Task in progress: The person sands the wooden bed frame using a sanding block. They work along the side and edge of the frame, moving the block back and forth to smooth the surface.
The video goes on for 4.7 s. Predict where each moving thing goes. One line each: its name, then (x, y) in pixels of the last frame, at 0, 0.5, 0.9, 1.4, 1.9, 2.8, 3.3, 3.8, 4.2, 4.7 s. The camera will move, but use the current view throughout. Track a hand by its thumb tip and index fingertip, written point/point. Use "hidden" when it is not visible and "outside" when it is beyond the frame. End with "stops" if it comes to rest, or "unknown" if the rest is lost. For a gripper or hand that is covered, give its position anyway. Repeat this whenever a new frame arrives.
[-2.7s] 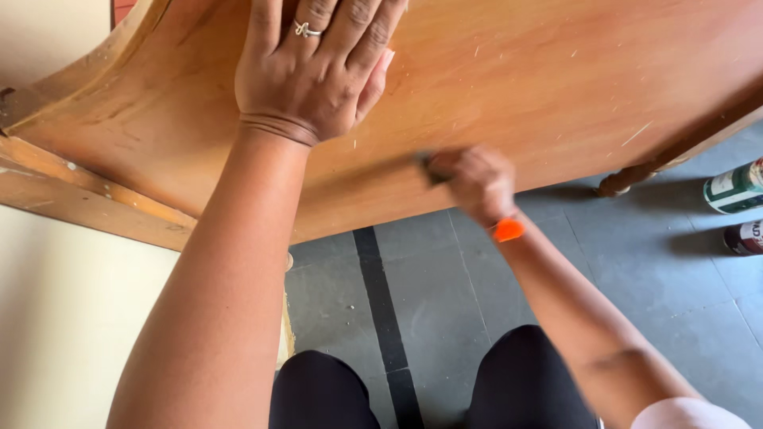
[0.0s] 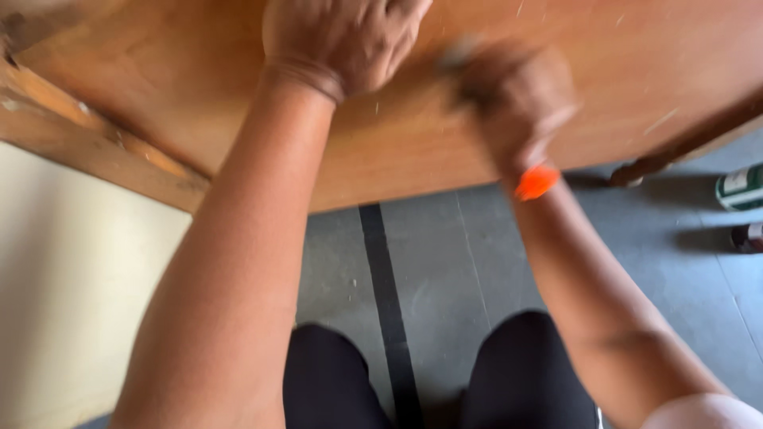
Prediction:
folded dark sandpaper: (463, 72) (500, 58) (447, 132) (501, 109) (578, 230) (569, 249) (566, 258) (568, 265) (598, 258) (558, 167)
right hand: (472, 88)/(464, 92) (437, 95)/(425, 105) (501, 93)/(484, 95) (517, 100)/(510, 95) (574, 241)/(563, 234) (565, 260)/(559, 237) (610, 263)/(563, 243) (618, 268)/(563, 243) (633, 267)/(595, 245) (560, 170)/(558, 159)

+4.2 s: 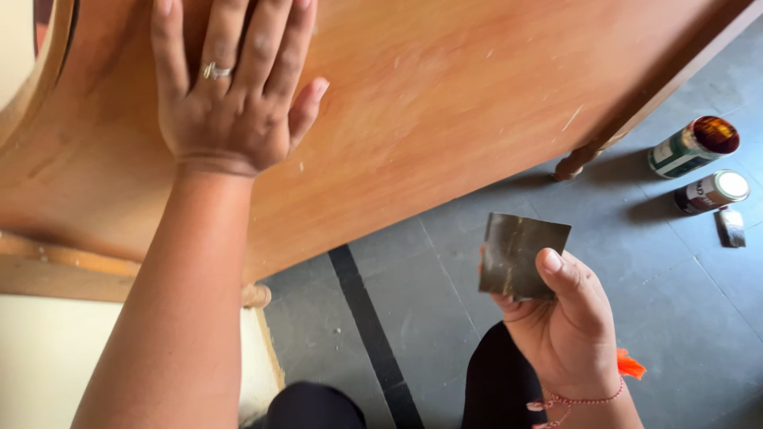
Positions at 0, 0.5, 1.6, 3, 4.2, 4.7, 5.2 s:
folded dark sandpaper: (521, 255) (483, 171) (525, 131) (542, 202) (509, 101) (529, 155) (529, 169)
left hand: (303, 83)/(298, 5) (306, 68)/outside (327, 89)/(332, 22) (320, 89)/(326, 18) (325, 90)/(331, 26) (327, 91)/(328, 32) (328, 89)/(331, 24)
right hand: (552, 255)/(516, 243) (484, 173)/(481, 162) (530, 132)/(525, 130) (547, 214)/(546, 193) (512, 101)/(514, 98) (533, 162)/(532, 142) (531, 179)/(533, 155)

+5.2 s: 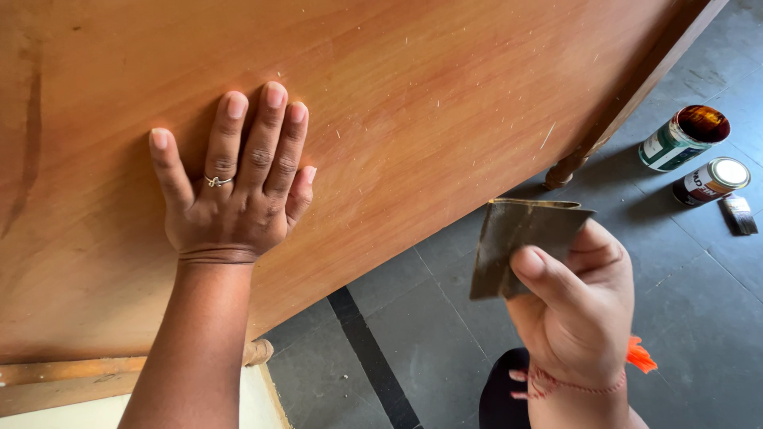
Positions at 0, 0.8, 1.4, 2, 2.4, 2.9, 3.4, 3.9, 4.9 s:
folded dark sandpaper: (526, 247) (539, 160) (437, 128) (409, 157) (479, 97) (496, 195) (531, 225) (540, 242) (513, 245)
left hand: (303, 166)/(296, 105) (308, 169)/(304, 110) (308, 172)/(309, 113) (313, 162)/(309, 105) (311, 170)/(309, 111) (315, 167)/(311, 109) (313, 166)/(312, 109) (312, 167)/(306, 112) (311, 168)/(307, 104)
right hand: (529, 259)/(529, 229) (539, 164)/(547, 161) (459, 127)/(461, 132) (468, 124)/(465, 122) (476, 109)/(477, 108) (497, 195)/(498, 186) (531, 232)/(524, 219) (541, 247)/(538, 226) (512, 253)/(518, 245)

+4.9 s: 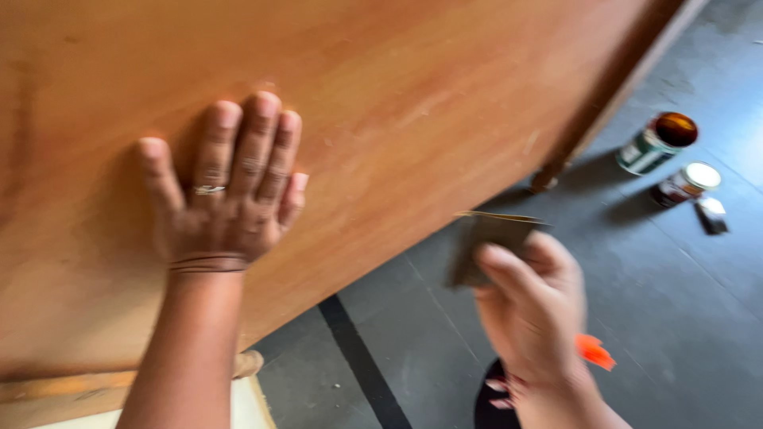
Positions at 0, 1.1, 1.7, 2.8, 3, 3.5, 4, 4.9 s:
folded dark sandpaper: (494, 248) (430, 264) (444, 120) (370, 121) (445, 65) (440, 36) (391, 40) (233, 72)
left hand: (293, 176)/(287, 114) (312, 165)/(309, 103) (305, 167)/(302, 105) (281, 165)/(294, 109) (282, 168)/(292, 111) (285, 167)/(295, 106) (299, 171)/(298, 114) (295, 189)/(291, 134)
right hand: (492, 256)/(498, 248) (431, 264)/(436, 254) (461, 126)/(480, 127) (383, 133)/(386, 142) (434, 70)/(457, 84) (438, 49)/(460, 53) (399, 52)/(417, 54) (265, 84)/(266, 77)

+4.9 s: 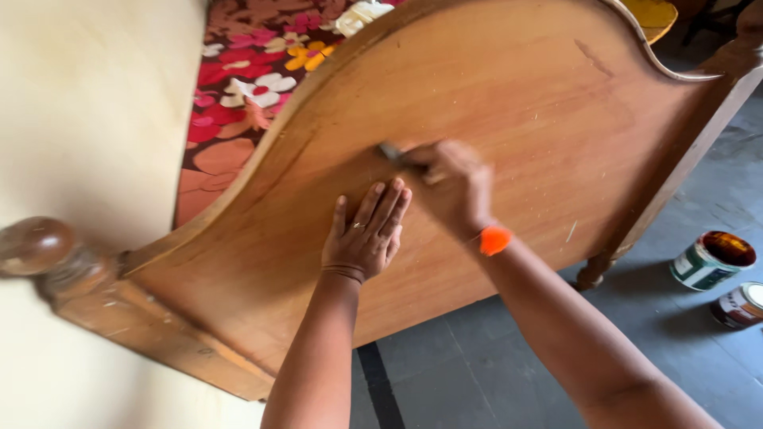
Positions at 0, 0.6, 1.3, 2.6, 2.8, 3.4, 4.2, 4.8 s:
folded dark sandpaper: (396, 156) (353, 221) (350, 271) (448, 206) (507, 184) (515, 184) (389, 186) (352, 263)
left hand: (397, 229)/(407, 193) (305, 227)/(314, 192) (308, 232)/(317, 197) (307, 234)/(316, 197) (306, 236)/(315, 198) (307, 229)/(313, 194) (315, 234)/(259, 188) (287, 229)/(254, 196)
right hand: (409, 163)/(415, 161) (369, 216)/(364, 222) (361, 272)/(358, 275) (465, 204)/(476, 212) (499, 190)/(511, 200) (503, 194)/(515, 203) (399, 191)/(407, 194) (366, 258)/(372, 271)

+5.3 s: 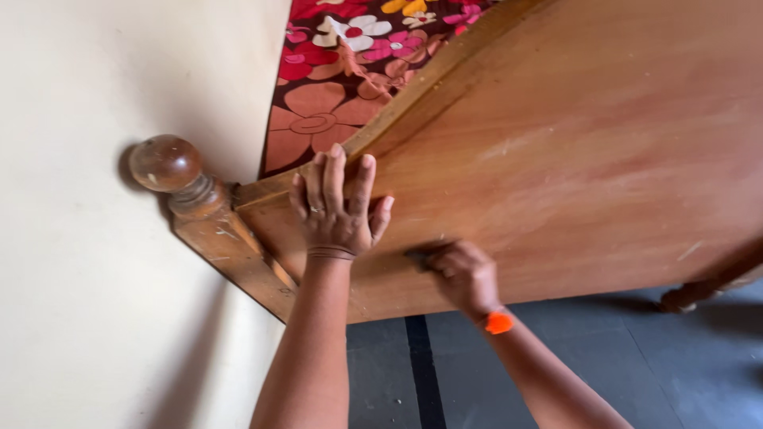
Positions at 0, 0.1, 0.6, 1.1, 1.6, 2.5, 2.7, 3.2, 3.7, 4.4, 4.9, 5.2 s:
folded dark sandpaper: (420, 257) (459, 230) (450, 235) (486, 211) (600, 142) (478, 187) (570, 232) (642, 315) (641, 326) (546, 280) (544, 287) (513, 310)
right hand: (447, 248)/(446, 254) (452, 240)/(460, 250) (453, 233)/(467, 246) (540, 204)/(535, 213) (557, 162)/(550, 179) (475, 193)/(487, 196) (574, 243)/(565, 246) (616, 306)/(620, 310) (609, 314)/(617, 317) (533, 293)/(538, 274) (518, 301)/(530, 285) (534, 301)/(539, 304)

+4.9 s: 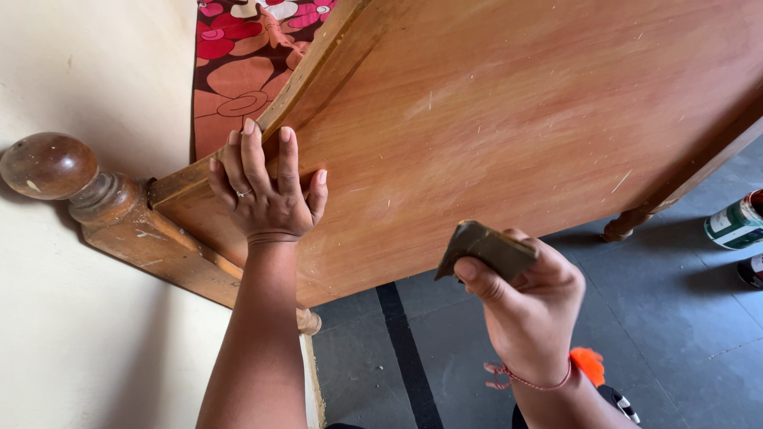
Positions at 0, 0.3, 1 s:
folded dark sandpaper: (486, 253) (457, 282) (474, 296)
right hand: (462, 271)/(473, 253) (478, 269)/(481, 271) (477, 283)/(488, 306)

